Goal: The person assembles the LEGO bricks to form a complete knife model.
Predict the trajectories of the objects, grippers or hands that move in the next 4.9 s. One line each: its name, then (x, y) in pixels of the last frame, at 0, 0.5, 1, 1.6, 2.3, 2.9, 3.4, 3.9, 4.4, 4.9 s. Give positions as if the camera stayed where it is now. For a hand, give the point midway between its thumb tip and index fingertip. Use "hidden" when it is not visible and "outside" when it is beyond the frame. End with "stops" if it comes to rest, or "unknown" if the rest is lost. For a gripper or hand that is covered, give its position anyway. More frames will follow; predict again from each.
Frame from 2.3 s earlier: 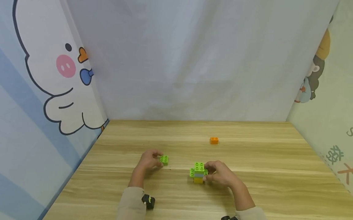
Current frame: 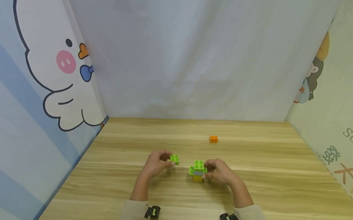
square lime green brick: (174, 159) (179, 160) (182, 160) (184, 158) (189, 157) (194, 157) (197, 158) stops
left hand: (172, 156) (176, 156) (178, 156) (181, 155) (186, 154) (190, 154) (192, 154) stops

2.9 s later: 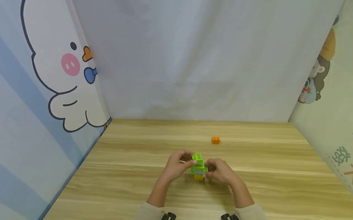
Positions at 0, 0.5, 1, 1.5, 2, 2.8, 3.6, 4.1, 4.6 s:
left hand: (192, 155) (195, 155) (196, 156) (196, 156) (196, 157) (196, 158) (192, 160) (190, 164) (191, 165)

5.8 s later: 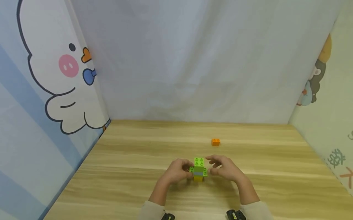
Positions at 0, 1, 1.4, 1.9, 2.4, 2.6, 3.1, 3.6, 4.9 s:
right hand: (203, 160) (209, 143) (211, 141) (213, 141) (211, 141) (210, 141) (211, 140) (210, 141) (207, 144)

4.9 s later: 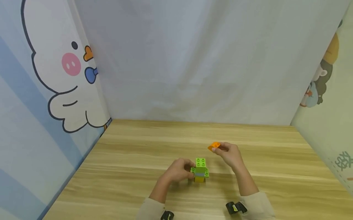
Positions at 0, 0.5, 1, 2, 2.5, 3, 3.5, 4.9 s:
curved orange brick: (215, 146) (214, 146) (215, 148) (206, 153) (204, 156) (203, 158) stops
right hand: (210, 144) (211, 143) (212, 144) (206, 151) (202, 153) (201, 154) stops

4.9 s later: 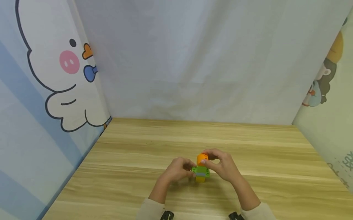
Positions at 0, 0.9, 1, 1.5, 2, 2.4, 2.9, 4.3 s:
square lime green brick: (202, 167) (202, 167) (202, 167) (201, 168) (201, 160) (201, 155) (201, 152) (201, 152)
curved orange brick: (202, 159) (202, 160) (202, 160) (202, 160) (202, 151) (202, 146) stops
yellow, blue and green brick assembly: (201, 174) (201, 174) (201, 174) (201, 174) (200, 171) (200, 167) stops
left hand: (193, 168) (193, 168) (193, 168) (192, 167) (192, 164) (193, 161) stops
right hand: (199, 155) (199, 156) (199, 156) (198, 155) (199, 146) (199, 143) (198, 142) (199, 146)

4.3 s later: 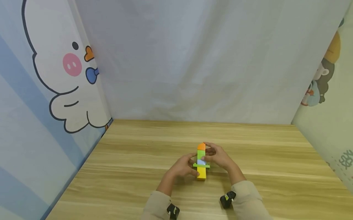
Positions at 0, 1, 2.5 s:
right hand: (199, 147) (199, 151) (207, 154)

